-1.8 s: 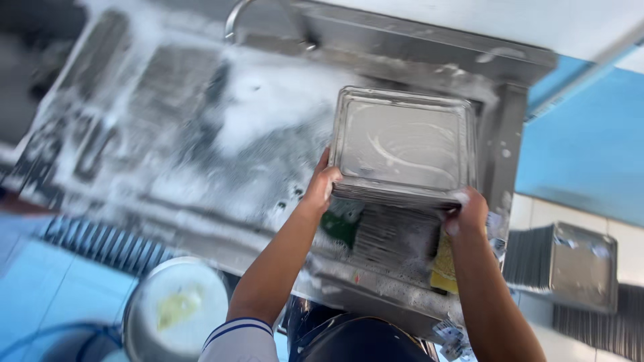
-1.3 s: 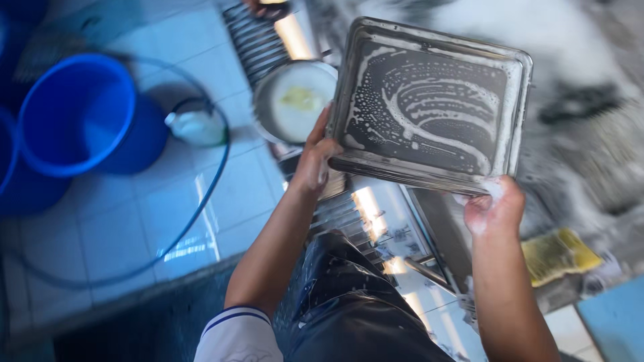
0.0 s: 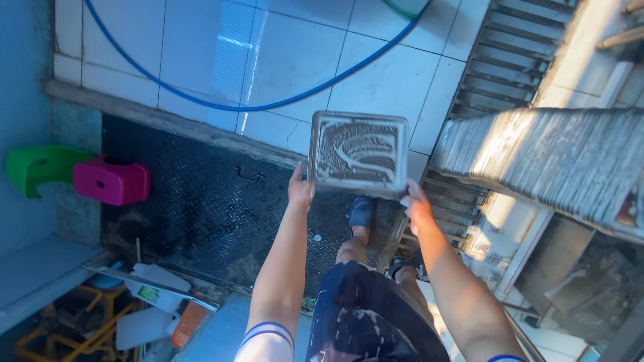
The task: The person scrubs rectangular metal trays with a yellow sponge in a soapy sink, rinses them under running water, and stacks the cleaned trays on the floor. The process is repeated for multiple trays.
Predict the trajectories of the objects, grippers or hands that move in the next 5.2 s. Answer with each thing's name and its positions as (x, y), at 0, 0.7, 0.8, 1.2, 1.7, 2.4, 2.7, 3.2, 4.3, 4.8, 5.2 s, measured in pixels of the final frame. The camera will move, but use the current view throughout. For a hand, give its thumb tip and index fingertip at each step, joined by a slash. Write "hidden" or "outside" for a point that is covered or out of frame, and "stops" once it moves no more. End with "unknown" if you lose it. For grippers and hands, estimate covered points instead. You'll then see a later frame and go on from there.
stack of soapy metal trays: (359, 153) (373, 26) stops
left hand: (313, 183)/(304, 163) (509, 321)/(524, 296) outside/(588, 343) outside outside outside outside outside outside outside outside
right hand: (403, 201)/(408, 182) (517, 326)/(528, 314) (568, 361)/(578, 354) outside outside outside outside outside outside outside outside

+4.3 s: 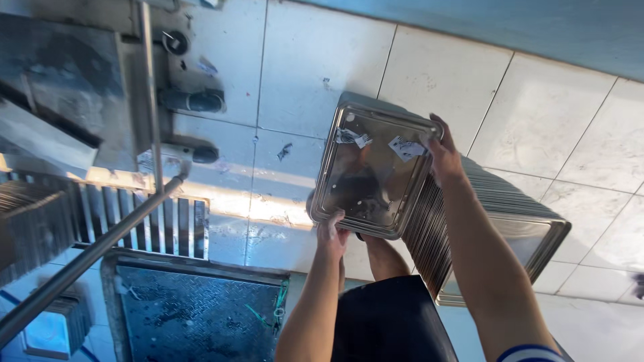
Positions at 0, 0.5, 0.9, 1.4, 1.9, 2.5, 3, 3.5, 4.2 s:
metal tray stack with paper scraps: (376, 169) (396, 179) (374, 206) (300, 239) outside outside outside outside outside
left hand: (344, 220)/(339, 212) (336, 236)/(334, 221) (302, 254)/(306, 217) (207, 346)/(219, 322) outside outside outside outside outside
right hand: (426, 138)/(430, 119) (486, 173)/(460, 135) (409, 263)/(403, 150) (310, 278)/(290, 189) outside outside outside outside outside

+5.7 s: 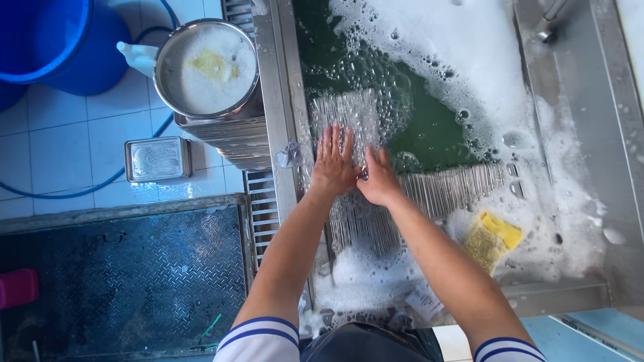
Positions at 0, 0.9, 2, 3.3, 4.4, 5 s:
metal tray stack with paper scraps: (345, 126) (326, 169) stops
stack of metal trays: hidden outside outside outside (424, 212) (392, 152)
left hand: (361, 167)/(348, 128) outside outside outside (378, 203)/(339, 189) (380, 165)/(352, 125)
right hand: (358, 182)/(371, 145) outside outside outside (415, 184)/(429, 153) (393, 146)/(382, 151)

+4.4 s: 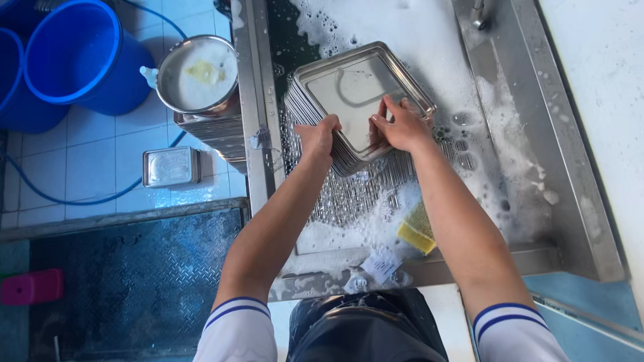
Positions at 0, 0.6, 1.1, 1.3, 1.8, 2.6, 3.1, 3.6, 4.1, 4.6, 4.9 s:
stack of metal trays: (357, 106) (352, 108) (353, 119) (342, 125) (345, 124) (362, 94) stops
left hand: (338, 126)/(312, 126) (349, 111)/(324, 78) (355, 113)/(334, 89) (354, 121)/(345, 96) (354, 133)/(344, 102) (446, 266)/(468, 238) outside outside outside outside outside
right hand: (374, 118)/(388, 97) (364, 102)/(359, 112) (368, 112)/(364, 127) (370, 115)/(366, 132) (366, 124)/(374, 119) (454, 272)/(472, 267) outside outside outside outside outside

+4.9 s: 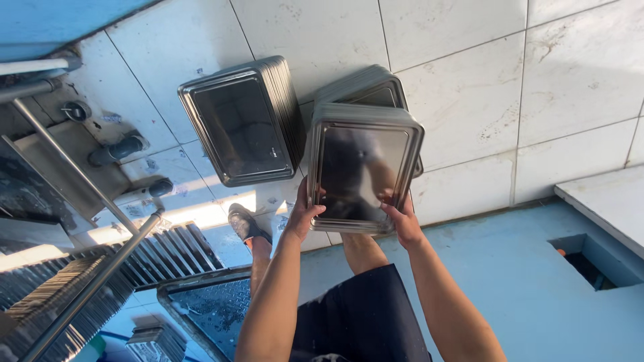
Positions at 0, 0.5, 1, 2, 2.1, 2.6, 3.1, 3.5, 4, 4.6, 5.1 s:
stack of metal trays: (362, 169) (378, 164) (331, 200) hidden hidden outside outside outside outside outside outside
left hand: (319, 210)/(311, 175) (316, 224)/(310, 171) (238, 298)/(235, 228) outside outside outside outside outside outside outside outside
right hand: (387, 207)/(389, 193) (409, 222)/(403, 205) (377, 270)/(371, 251) outside outside outside outside outside outside outside outside

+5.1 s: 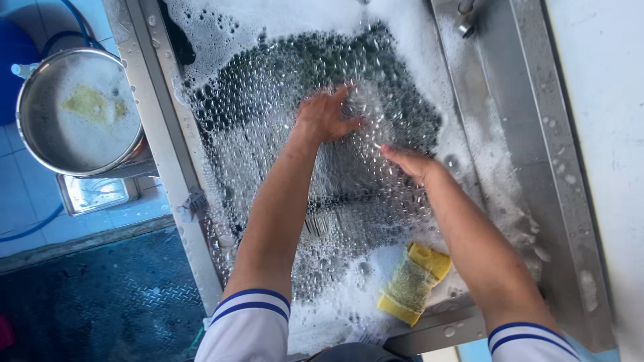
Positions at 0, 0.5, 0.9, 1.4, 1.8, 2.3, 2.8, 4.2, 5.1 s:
stack of metal trays: (362, 141) (361, 145) (361, 144) (357, 146) (356, 141) (365, 126) hidden hidden hidden
left hand: (365, 125)/(347, 90) (366, 143)/(346, 107) (368, 154)/(356, 107) (369, 156)/(360, 106) (361, 151)/(349, 105) (386, 223)/(386, 199) outside outside/(369, 358) outside
right hand: (388, 151)/(387, 147) (393, 140)/(394, 142) (396, 125)/(394, 136) (382, 109)/(374, 122) (381, 132)/(380, 128) (438, 253)/(447, 230) outside outside outside

